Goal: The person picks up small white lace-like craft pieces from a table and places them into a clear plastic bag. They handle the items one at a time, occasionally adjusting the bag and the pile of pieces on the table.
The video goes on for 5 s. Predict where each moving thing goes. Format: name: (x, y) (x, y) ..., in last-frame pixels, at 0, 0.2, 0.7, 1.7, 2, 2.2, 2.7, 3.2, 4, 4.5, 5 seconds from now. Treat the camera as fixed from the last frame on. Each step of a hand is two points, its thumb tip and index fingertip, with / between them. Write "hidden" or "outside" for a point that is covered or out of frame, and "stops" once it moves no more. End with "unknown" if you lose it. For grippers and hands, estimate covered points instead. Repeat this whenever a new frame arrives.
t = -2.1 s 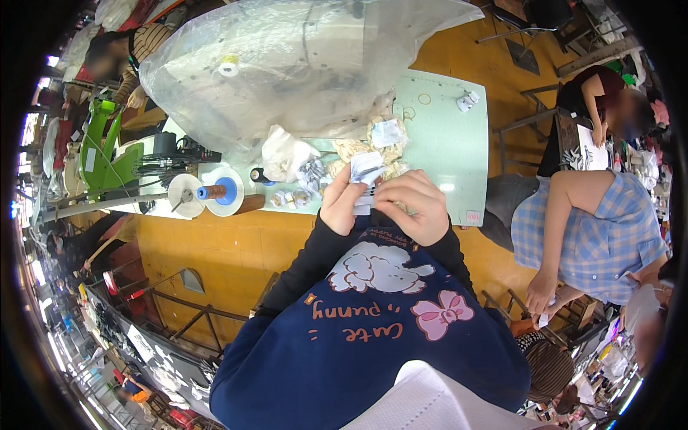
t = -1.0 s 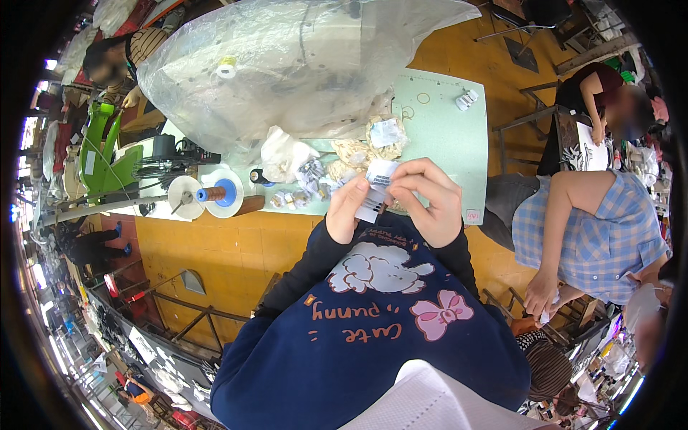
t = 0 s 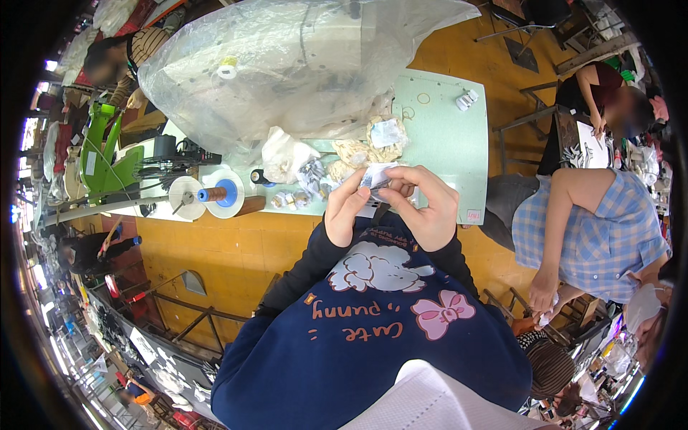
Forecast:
left hand: (362, 189)/(380, 170) (366, 198)/(381, 177) (359, 189)/(376, 165) (365, 201)/(375, 170) (370, 199)/(378, 172) (372, 200)/(380, 173) (372, 204)/(380, 176) (372, 201)/(376, 172) (366, 199)/(376, 173) stops
right hand: (386, 191)/(391, 173) (382, 197)/(389, 174) (384, 204)/(389, 198) (389, 195)/(388, 169) (391, 195)/(389, 173) (392, 195)/(388, 174) (394, 195)/(395, 186) (388, 208)/(389, 199) (390, 197)/(381, 184) (392, 201)/(388, 193) (388, 199)/(386, 186)

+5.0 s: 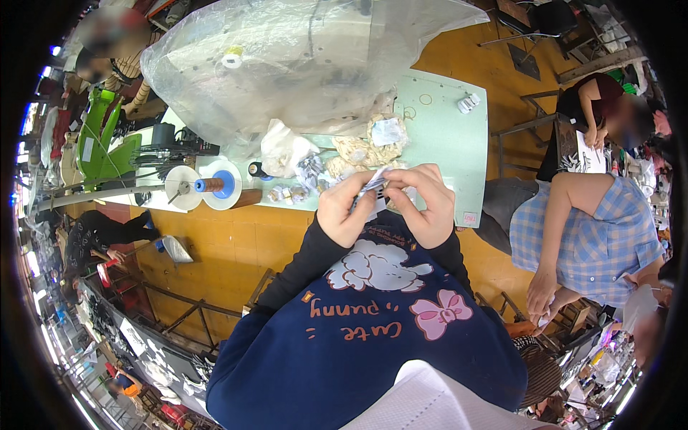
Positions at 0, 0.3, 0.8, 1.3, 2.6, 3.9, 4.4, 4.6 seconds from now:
bunch of white printed labels: (375, 185) (379, 186) (373, 182) (379, 189) (357, 192) (438, 182) (426, 175) (424, 177)
left hand: (367, 195)/(376, 174) (369, 194)/(381, 170) (364, 195)/(375, 166) (365, 201)/(380, 169) (357, 203)/(341, 199) (436, 198)/(425, 183) (344, 214)/(341, 207) (320, 204)/(297, 197)
right hand: (390, 193)/(389, 180) (388, 195)/(385, 187) (382, 205)/(380, 198) (388, 200)/(391, 180) (354, 195)/(362, 178) (438, 194)/(448, 173) (419, 189)/(420, 169) (420, 190)/(419, 170)

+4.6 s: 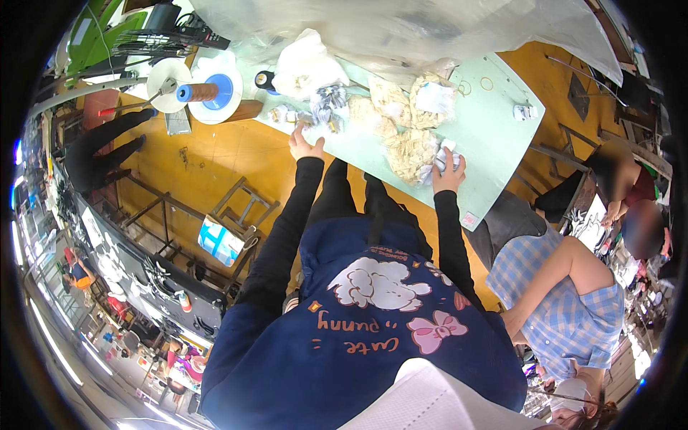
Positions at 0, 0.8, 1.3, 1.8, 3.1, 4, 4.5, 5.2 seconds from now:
bunch of white printed labels: (445, 157) (441, 157) (430, 160) (339, 122) (343, 121) (351, 129) stops
clear plastic bag of cream lace pieces: (411, 154) (411, 154) (411, 154) (411, 154) (419, 149) (458, 206) (451, 213) (437, 203)
small banded label bundles: (287, 116) (300, 120) (307, 122) (315, 125) hidden hidden hidden hidden
left hand: (323, 138)/(301, 122) (343, 122)/(312, 109) (314, 124)/(283, 104) (323, 127)/(297, 121) (357, 137)/(331, 104) (433, 153)/(447, 142) (423, 167)/(427, 164) (415, 160)/(411, 160)
right hand: (434, 168)/(444, 148) (435, 168)/(446, 146) (421, 167)/(433, 150) (343, 133)/(326, 127) (396, 159)/(409, 141) (446, 155)/(443, 149) (426, 179)/(450, 171) (418, 177)/(425, 165)

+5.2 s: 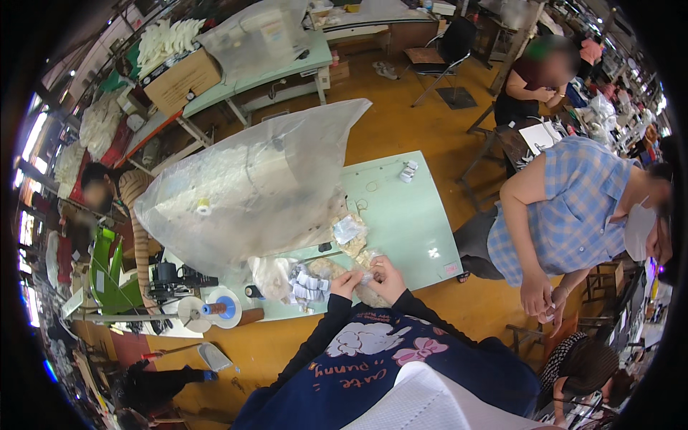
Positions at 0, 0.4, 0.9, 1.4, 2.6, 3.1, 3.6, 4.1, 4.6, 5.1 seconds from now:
clear plastic bag of cream lace pieces: (371, 282) (371, 271) (365, 269) (359, 268) (383, 275) (403, 292) (385, 270) (371, 261) (370, 265) (403, 277)
left hand: (360, 273)/(361, 275) (357, 267)/(361, 270) (350, 244)/(353, 246) (362, 236)/(365, 237) (385, 271)/(383, 248) (406, 277)/(410, 270) (389, 249)/(386, 241) (363, 238)/(360, 230) (346, 225)/(350, 222) (398, 266)/(400, 263)
right hand: (368, 280)/(366, 270) (367, 279)/(368, 270) (353, 266)/(356, 262) (370, 261)/(374, 255) (398, 243)/(400, 236) (498, 228)/(481, 223) (398, 243)/(396, 243) (378, 255)/(382, 244) (401, 247)/(402, 245) (406, 284)/(402, 279)

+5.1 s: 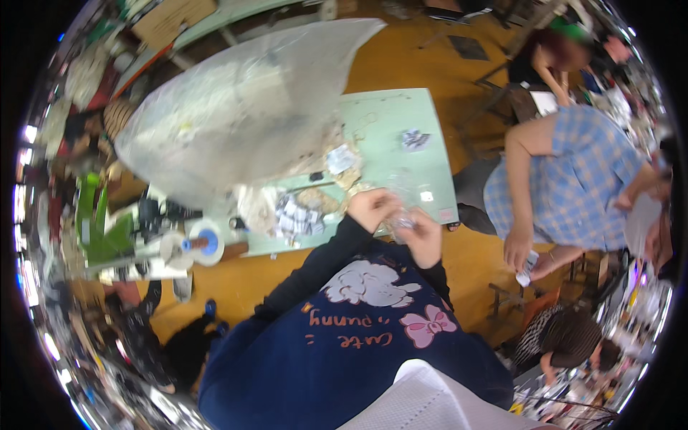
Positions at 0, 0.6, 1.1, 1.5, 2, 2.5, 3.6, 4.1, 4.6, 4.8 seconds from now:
clear plastic bag of cream lace pieces: (400, 215) (401, 200) (390, 222) (405, 209) (398, 223) (405, 217) (397, 201) (409, 205) (400, 193) (401, 194)
left hand: (396, 202)/(398, 200) (363, 192)/(365, 193) (369, 209)/(374, 204) (377, 189)/(383, 191) (389, 211)/(385, 201) (386, 195)/(392, 206) (372, 199)/(378, 190) (397, 204)/(414, 182) (378, 184)/(389, 167) (351, 206)/(354, 192)
right hand: (404, 223)/(399, 217) (435, 200)/(419, 200) (429, 198)/(421, 200) (423, 213)/(430, 200) (424, 202)/(412, 203) (423, 198)/(425, 199) (419, 207)/(409, 181) (424, 212)/(414, 192) (416, 208)/(414, 182) (411, 208)/(412, 182)

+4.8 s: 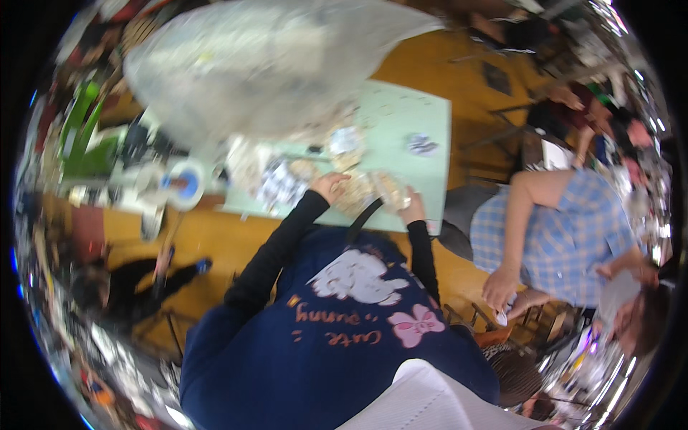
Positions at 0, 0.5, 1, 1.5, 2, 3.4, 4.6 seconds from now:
bunch of white printed labels: (283, 185) (283, 185) (280, 178) (327, 184) (335, 201) (349, 207) hidden
pile of grey-white labels: (275, 169) (275, 169) (276, 193) (280, 180) stops
white label stack: hidden hidden (274, 208) (294, 210) (328, 203) (330, 199) hidden
left hand: (341, 189)/(348, 176) (288, 196)/(272, 180) (281, 207)/(272, 200) (286, 209)/(287, 203) (333, 212)/(323, 186) (284, 174)/(272, 163) (293, 198)/(256, 196)
right hand: (397, 209)/(406, 184) (379, 184)/(380, 170) (294, 197)/(286, 181) (334, 175)/(332, 166) (328, 199)/(326, 186) (346, 197)/(345, 189) (319, 220)/(307, 209)

